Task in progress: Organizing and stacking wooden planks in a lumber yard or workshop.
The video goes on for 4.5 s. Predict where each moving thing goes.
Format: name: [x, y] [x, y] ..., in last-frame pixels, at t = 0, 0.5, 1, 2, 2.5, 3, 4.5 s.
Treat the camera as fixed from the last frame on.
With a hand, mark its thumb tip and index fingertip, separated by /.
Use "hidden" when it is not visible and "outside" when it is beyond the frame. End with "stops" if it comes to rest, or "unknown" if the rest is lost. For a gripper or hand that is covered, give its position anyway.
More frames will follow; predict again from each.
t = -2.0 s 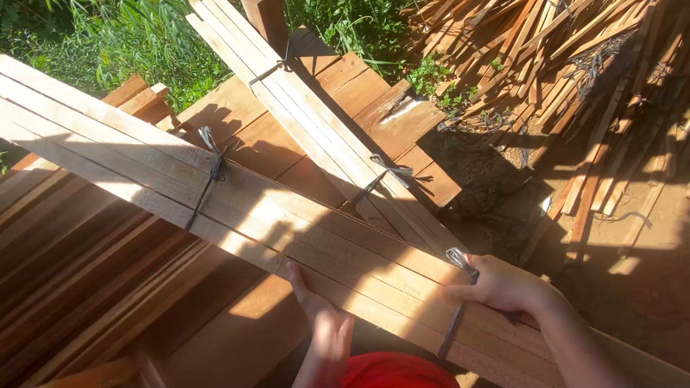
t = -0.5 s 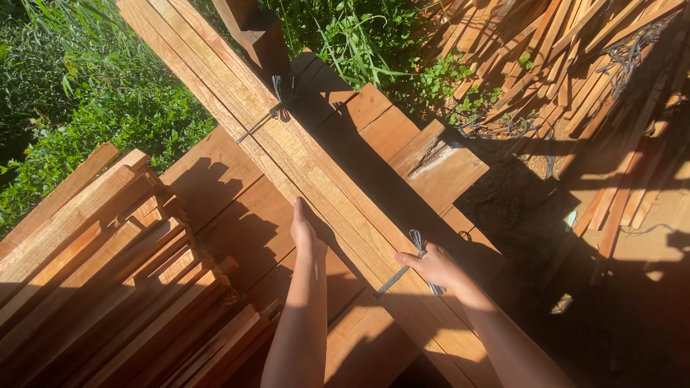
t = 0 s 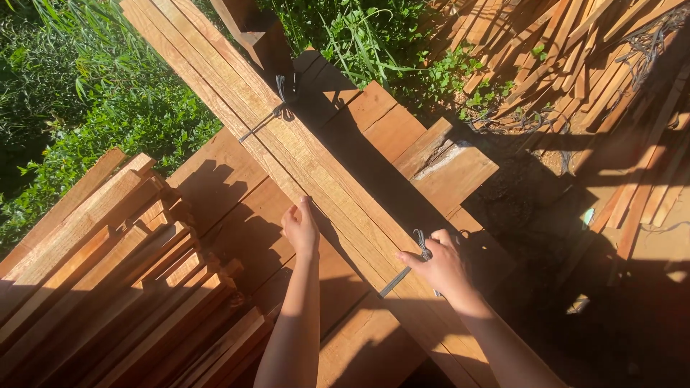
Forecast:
tied bundle of wooden slats: [329, 197] [324, 195] [326, 191] [332, 177] [336, 196] [342, 185] [332, 176]
left hand: [302, 199]/[295, 209] [351, 276]/[358, 267] [357, 273]/[369, 261] [365, 251]/[360, 242] [330, 223]/[329, 216] [337, 217]/[334, 206] [498, 357]/[472, 334]
right hand: [399, 258]/[427, 256] [407, 251]/[406, 240] [415, 248]/[410, 237] [412, 229]/[418, 238] [364, 204]/[384, 186] [375, 194]/[391, 183] [561, 341]/[559, 323]

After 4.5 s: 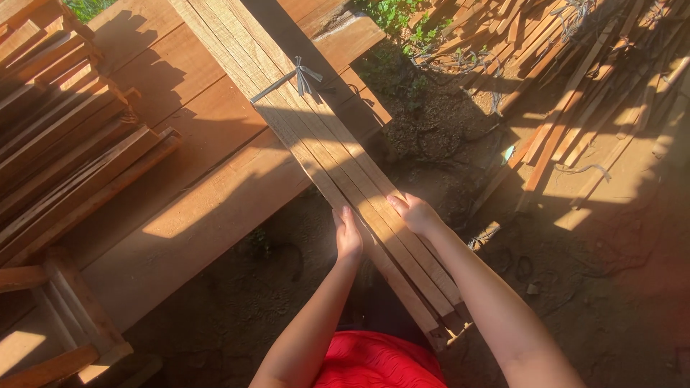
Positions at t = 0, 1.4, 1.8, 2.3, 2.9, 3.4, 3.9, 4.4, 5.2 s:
tied bundle of wooden slats: [229, 24] [273, 58] [270, 62] [269, 69] [272, 73] [261, 59] [264, 45] [244, 24] [236, 66]
left hand: [345, 209]/[338, 205] [404, 252]/[384, 242] [404, 258]/[386, 248] [407, 266]/[388, 255] [410, 270]/[390, 259] [388, 272]/[381, 260] [397, 277]/[388, 266] [353, 240]/[342, 238] [261, 152]/[266, 155]
right hand: [390, 199]/[399, 198] [421, 240]/[430, 226] [422, 246]/[437, 227] [426, 255]/[434, 240] [429, 259]/[437, 244] [498, 272]/[472, 268] [511, 287]/[482, 272] [463, 253]/[460, 248] [324, 145]/[339, 134]

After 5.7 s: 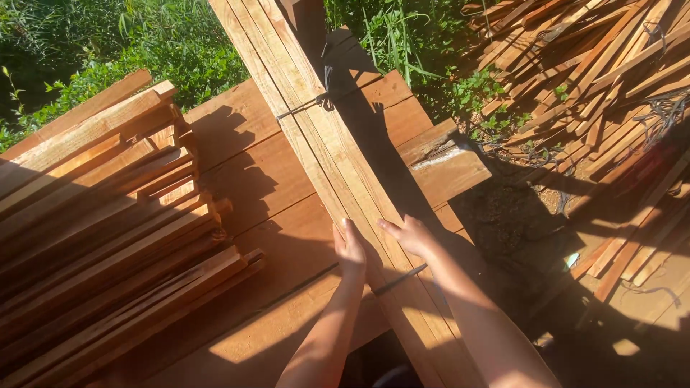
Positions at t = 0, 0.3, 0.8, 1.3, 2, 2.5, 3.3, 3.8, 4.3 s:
tied bundle of wooden slats: [347, 189] [349, 183] [356, 179] [368, 137] [368, 137] [368, 137] [368, 137] hidden hidden
left hand: [346, 219]/[344, 214] [345, 219]/[339, 215] [348, 222]/[328, 207] [202, 343]/[174, 313] outside outside outside outside outside/[27, 378]
right hand: [381, 221]/[409, 213] [378, 206]/[399, 210] [381, 205]/[399, 183] [271, 303]/[275, 274] [128, 384]/[129, 349] outside outside/[84, 382] outside/[83, 382] [92, 364]/[87, 333]

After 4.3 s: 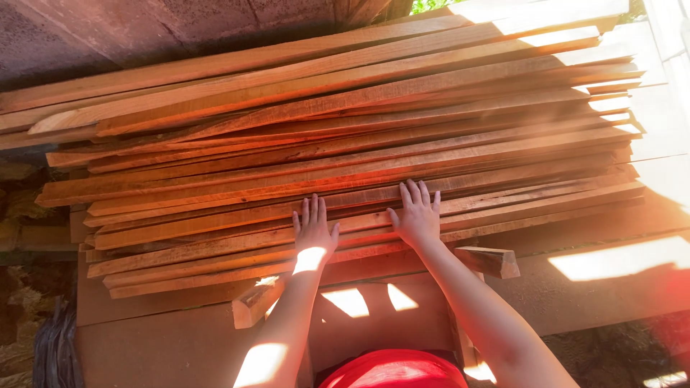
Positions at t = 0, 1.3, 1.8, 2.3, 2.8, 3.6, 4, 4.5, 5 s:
long thin wooden slat: [367, 172] [367, 176] [377, 201] [394, 318] [390, 277] [381, 273] [384, 306] [383, 337] [387, 336]
left hand: [337, 223]/[319, 197] [332, 195]/[318, 175] [322, 218]/[320, 196] [357, 351]/[347, 324] [350, 290]/[346, 278] [348, 288]/[339, 271] [354, 319]/[342, 300] [358, 348]/[348, 330] [356, 344]/[336, 327]
right hand: [390, 212]/[405, 183] [397, 183]/[408, 158] [421, 206]/[433, 186] [432, 324]/[440, 307] [398, 286]/[403, 269] [393, 281]/[401, 261] [397, 316]/[407, 294] [404, 345]/[413, 321] [405, 344]/[411, 319]

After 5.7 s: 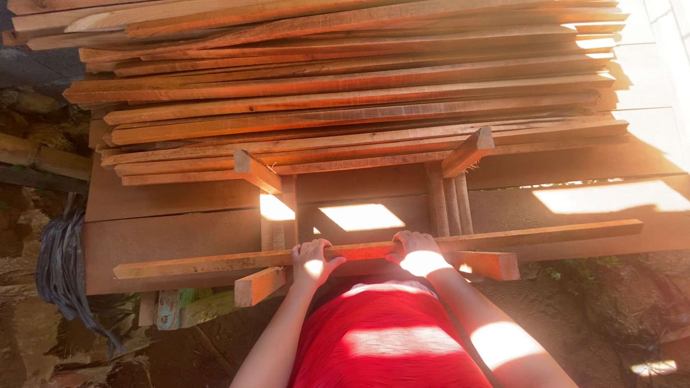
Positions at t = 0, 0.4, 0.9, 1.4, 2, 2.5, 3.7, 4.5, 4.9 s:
long thin wooden slat: [375, 161] [375, 161] [375, 161] [375, 161] [375, 161] [374, 159] [376, 152] [385, 187] [375, 197]
left hand: [343, 260]/[328, 246] [346, 258]/[334, 240] [343, 259]/[336, 246] [346, 264]/[340, 245] [348, 243]/[339, 250] [333, 176]/[325, 158] [312, 173]/[312, 168] [330, 201]/[329, 199] [332, 211]/[329, 205]
right hand: [388, 257]/[398, 240] [383, 255]/[395, 242] [381, 253]/[391, 240] [378, 254]/[388, 239] [374, 249]/[388, 245] [384, 167]/[396, 149] [411, 149]/[422, 113] [375, 198]/[382, 184] [374, 206]/[378, 189]

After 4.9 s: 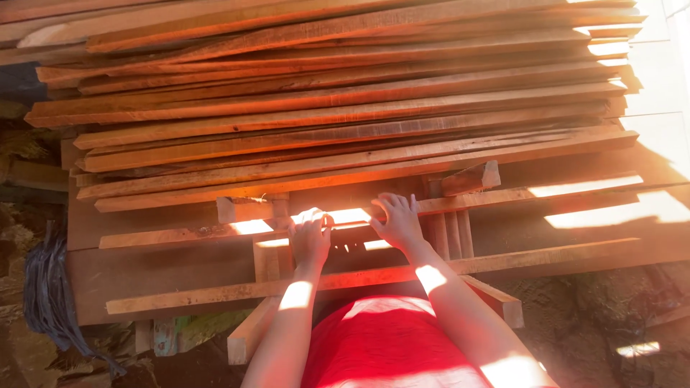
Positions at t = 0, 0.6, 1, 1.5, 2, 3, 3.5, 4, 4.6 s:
long thin wooden slat: [372, 213] [374, 225] [375, 256] stops
left hand: [327, 227]/[324, 220] [354, 284]/[356, 275] [349, 290]/[355, 280] [351, 291]/[356, 281] [352, 290]/[356, 280] [352, 292]/[355, 283] [348, 289]/[352, 280] [350, 284]/[336, 255] [353, 284]/[332, 255]
right hand: [371, 222]/[375, 203] [355, 236]/[359, 221] [363, 265]/[366, 251] [357, 265]/[367, 251] [357, 262]/[366, 252] [359, 255]/[367, 248] [355, 266]/[359, 255] [354, 266]/[364, 252] [355, 264]/[371, 255]

